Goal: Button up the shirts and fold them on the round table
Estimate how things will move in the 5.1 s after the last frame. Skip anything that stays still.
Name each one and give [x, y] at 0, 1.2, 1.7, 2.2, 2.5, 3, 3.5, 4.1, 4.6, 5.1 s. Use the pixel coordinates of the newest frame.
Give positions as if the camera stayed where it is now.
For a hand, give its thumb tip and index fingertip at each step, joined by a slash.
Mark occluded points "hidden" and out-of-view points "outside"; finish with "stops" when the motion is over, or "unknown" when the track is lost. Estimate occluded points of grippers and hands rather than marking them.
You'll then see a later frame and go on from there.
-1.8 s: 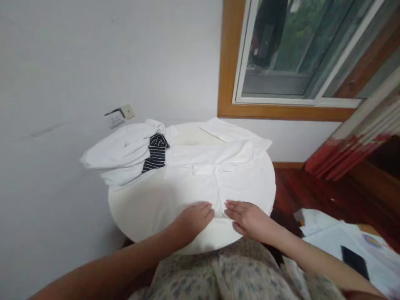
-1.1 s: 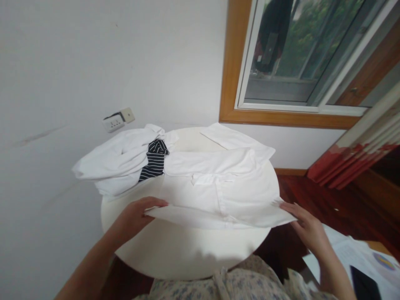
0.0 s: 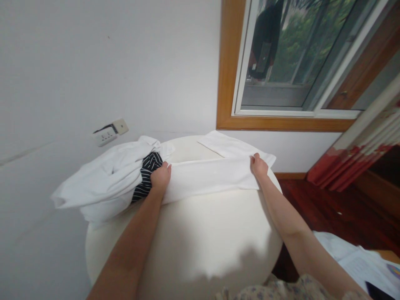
left hand: [170, 166]/[166, 168] [192, 187]/[194, 179] [196, 191]/[194, 179] [196, 191]/[194, 179] [196, 191]/[194, 179] [195, 191]/[194, 180] [195, 191]/[194, 180] [196, 191]/[194, 180] [201, 178]/[198, 169] [189, 172]/[186, 165]
right hand: [252, 157]/[255, 157] [263, 177]/[263, 172] [230, 175]/[227, 168] [203, 190]/[202, 179] [218, 187]/[218, 175] [248, 181]/[248, 171] [200, 183]/[198, 173] [225, 167]/[223, 160] [243, 162]/[242, 155] [231, 174]/[230, 167]

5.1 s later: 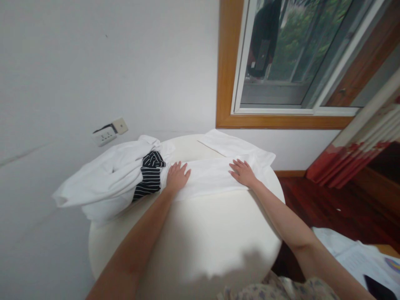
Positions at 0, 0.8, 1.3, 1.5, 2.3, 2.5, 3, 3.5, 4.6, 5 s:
white folded shirt: [211, 175] [206, 174] [210, 175] [212, 176] [243, 132] [238, 143] [238, 148] [242, 147] stops
white collared shirt: [103, 175] [103, 175] [103, 175] [103, 175] [103, 175] [103, 175] [103, 175] [103, 175] [158, 143] [193, 200]
left hand: [189, 171]/[186, 164] [170, 173]/[160, 176] [172, 175]/[168, 171] [173, 172]/[171, 168] [189, 119]/[187, 116] [198, 136]/[195, 134] [202, 172]/[204, 165] [140, 165]/[129, 156] [150, 118]/[145, 123] [204, 179]/[199, 189]
right hand: [231, 171]/[230, 165] [249, 161]/[256, 162] [249, 159]/[250, 158] [252, 158]/[253, 155] [279, 133]/[281, 131] unknown

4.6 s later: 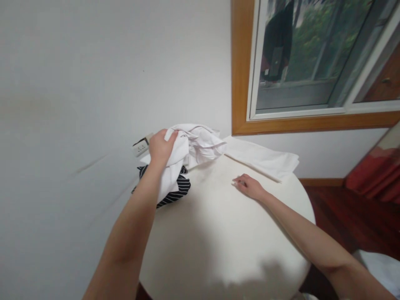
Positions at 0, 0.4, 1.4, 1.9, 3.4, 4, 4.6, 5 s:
white collared shirt: [182, 152] [214, 204] [212, 191] [205, 205] [209, 203] [211, 200] [210, 208] [214, 204]
left hand: [177, 132]/[173, 136] [223, 184]/[219, 194] [192, 169]/[193, 171] [195, 192]/[194, 194] [225, 179]/[222, 180] [221, 174]/[217, 161] [242, 185]/[236, 177] [231, 179]/[229, 177]
right hand: [237, 183]/[234, 181] [247, 168]/[241, 169] [266, 160]/[263, 161] [255, 171]/[253, 168] [252, 175]/[252, 173] [255, 171]/[251, 171] [245, 173]/[246, 178] [241, 178]/[242, 177]

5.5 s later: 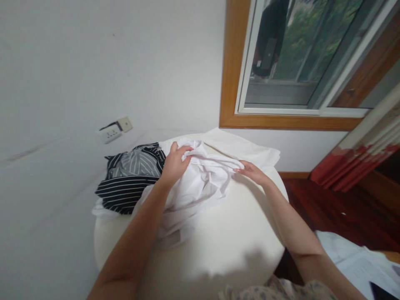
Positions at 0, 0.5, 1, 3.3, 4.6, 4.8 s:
white collared shirt: [193, 187] [187, 186] [209, 199] [198, 202] [203, 203] [204, 199]
left hand: [190, 156]/[192, 150] [172, 150]/[176, 139] [190, 157]/[194, 149] [179, 165]/[180, 164] [203, 183]/[199, 172] [200, 174]/[198, 168]
right hand: [235, 171]/[234, 171] [222, 181]/[220, 174] [255, 183]/[246, 178] [217, 186]/[211, 177] [212, 180]/[210, 176] [211, 178]/[210, 171]

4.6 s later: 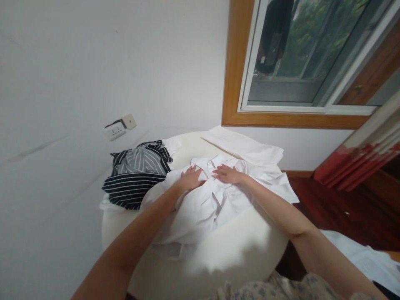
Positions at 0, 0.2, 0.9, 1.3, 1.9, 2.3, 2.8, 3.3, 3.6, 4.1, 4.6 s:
white collared shirt: [206, 200] [207, 196] [204, 195] [207, 180] [206, 179] [207, 177] [209, 183] [208, 181] [210, 184] [205, 195] [209, 197]
left hand: [206, 180]/[202, 170] [203, 172]/[201, 166] [202, 176]/[206, 168] [201, 167]/[204, 161] [188, 177]/[197, 168] [194, 170]/[198, 162] [194, 171]/[198, 162] [197, 169]/[198, 162] [197, 168]/[198, 162] [195, 168]/[198, 166] [208, 194]/[207, 193]
right hand: [215, 177]/[213, 173] [214, 175]/[213, 169] [222, 205]/[218, 198] [228, 190]/[225, 191] [227, 197]/[221, 199] [238, 183]/[236, 185] [231, 185]/[226, 190] [203, 198]/[200, 198] [209, 228]/[200, 230] [215, 198]/[208, 192] [229, 189]/[225, 188]

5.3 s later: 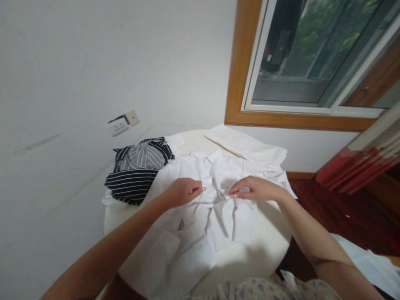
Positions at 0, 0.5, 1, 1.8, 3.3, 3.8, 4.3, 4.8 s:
white collared shirt: [209, 206] [210, 208] [220, 223] [218, 218] stops
left hand: [203, 189]/[197, 194] [209, 183]/[208, 173] [211, 181]/[207, 182] [208, 170]/[209, 169] [210, 172]/[212, 170] stops
right hand: [237, 196]/[230, 196] [221, 179]/[221, 168] [224, 177]/[222, 176] [218, 173]/[214, 169] [215, 171]/[215, 172] stops

